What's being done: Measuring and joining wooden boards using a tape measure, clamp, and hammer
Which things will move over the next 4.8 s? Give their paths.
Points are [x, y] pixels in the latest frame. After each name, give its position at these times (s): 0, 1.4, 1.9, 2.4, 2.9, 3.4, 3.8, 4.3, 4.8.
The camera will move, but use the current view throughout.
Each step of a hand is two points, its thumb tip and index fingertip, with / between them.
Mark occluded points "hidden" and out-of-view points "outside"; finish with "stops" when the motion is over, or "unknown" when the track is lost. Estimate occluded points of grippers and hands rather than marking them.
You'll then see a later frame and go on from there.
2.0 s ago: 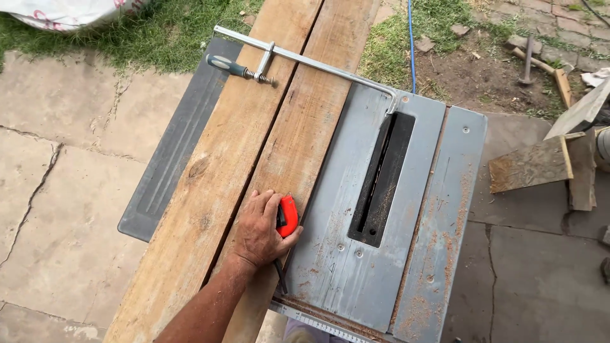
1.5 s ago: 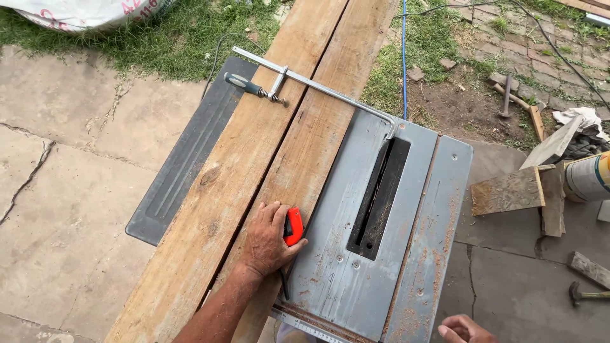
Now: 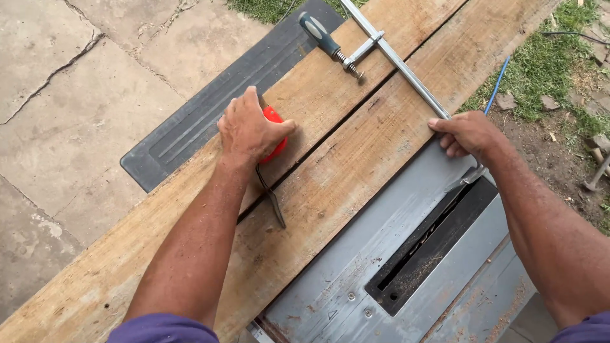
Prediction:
red tape measure: [273, 133] [374, 236] [404, 262] [413, 270] [405, 270] [318, 201] [306, 217] stops
steel bar clamp with grey handle: [405, 71] [490, 171] [516, 192] [511, 191] [524, 201] [509, 201] [513, 203] [550, 301] outside
long wooden plank with knot: [234, 171] [418, 213] [467, 236] [489, 248] [520, 294] stops
long wooden plank: [338, 186] [479, 273] [521, 299] [535, 298] [570, 329] stops
left hand: [295, 123]/[255, 96] [383, 237]/[357, 194] [411, 262]/[383, 220] [424, 269]/[388, 231] [409, 259]/[392, 245] [323, 207]/[306, 186] [412, 213]/[418, 171] [525, 333]/[490, 328] outside
right hand: [429, 124]/[437, 137] [521, 235]/[537, 254] [552, 261]/[563, 277] [557, 261]/[562, 274] [577, 255]/[587, 287] [562, 259]/[556, 282] [578, 256]/[575, 289] outside [608, 291]/[594, 277]

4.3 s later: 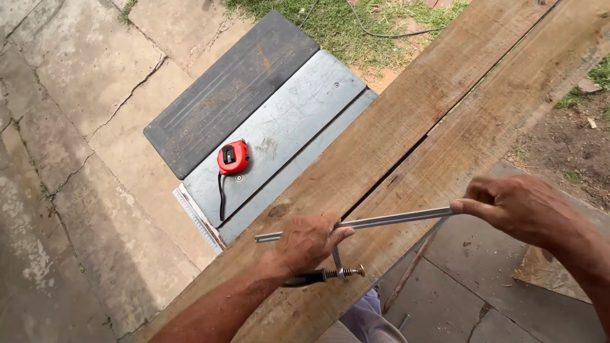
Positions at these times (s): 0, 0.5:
steel bar clamp with grey handle: [391, 219] [206, 266]
left hand: [350, 231]/[333, 231] [228, 290]/[244, 306]
right hand: [453, 206]/[479, 216] [471, 227]/[475, 221]

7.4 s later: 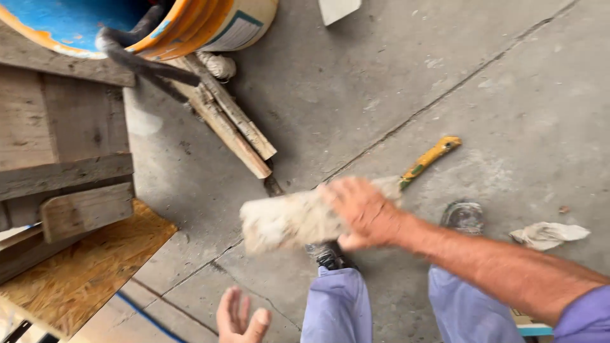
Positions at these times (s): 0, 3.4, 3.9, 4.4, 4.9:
short weathered board: [310, 217] outside outside outside outside
claw hammer with yellow-green handle: [424, 164] hidden hidden outside outside
left hand: [265, 315]/[230, 296] outside outside outside outside
right hand: [340, 236]/[322, 190] outside unknown

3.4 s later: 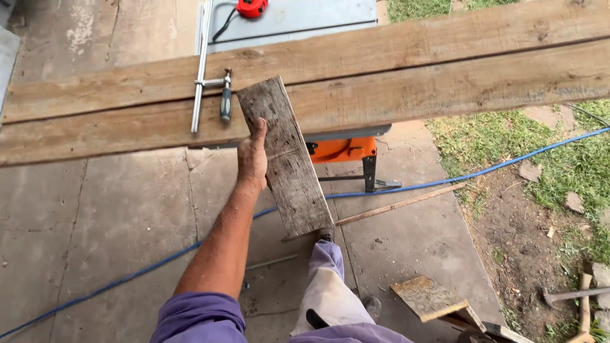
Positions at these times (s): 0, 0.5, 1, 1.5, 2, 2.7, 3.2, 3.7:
short weathered board: [286, 157] [298, 128] [303, 117] [312, 107] [312, 107] hidden hidden hidden
claw hammer with yellow-green handle: hidden hidden [449, 231] [390, 98] hidden hidden hidden hidden
left hand: [266, 115]/[265, 126] [285, 73]/[274, 83] [275, 74]/[262, 74] [254, 256]/[249, 263] [226, 340]/outside outside outside outside

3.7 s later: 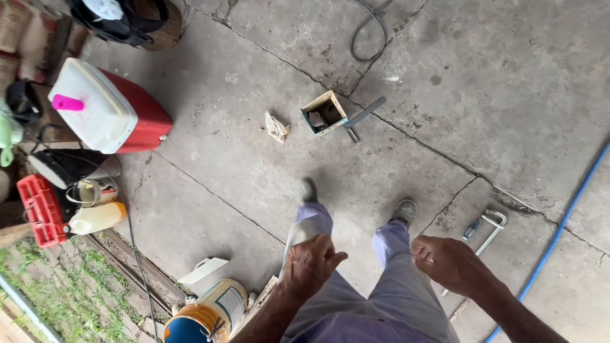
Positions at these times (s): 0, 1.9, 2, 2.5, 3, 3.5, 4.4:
right hand: [414, 259]/[413, 255] [334, 113]/[335, 117] [332, 114]/[333, 118] [323, 103]/[324, 106] [327, 105]/[329, 110] [295, 102]/[296, 112] [337, 118]/[338, 116]

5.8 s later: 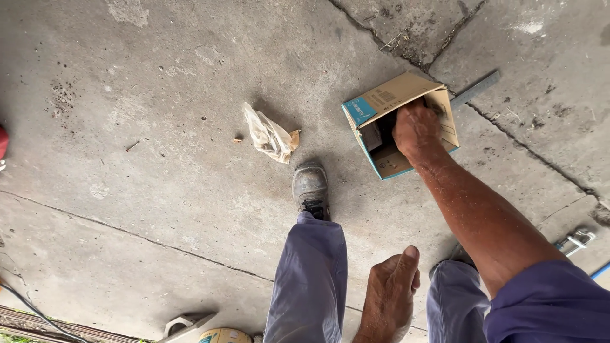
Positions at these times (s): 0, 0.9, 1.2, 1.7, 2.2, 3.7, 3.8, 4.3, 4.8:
left hand: [411, 247]/[412, 288] outside outside outside outside outside outside outside outside
right hand: [407, 124]/[406, 121] outside unknown

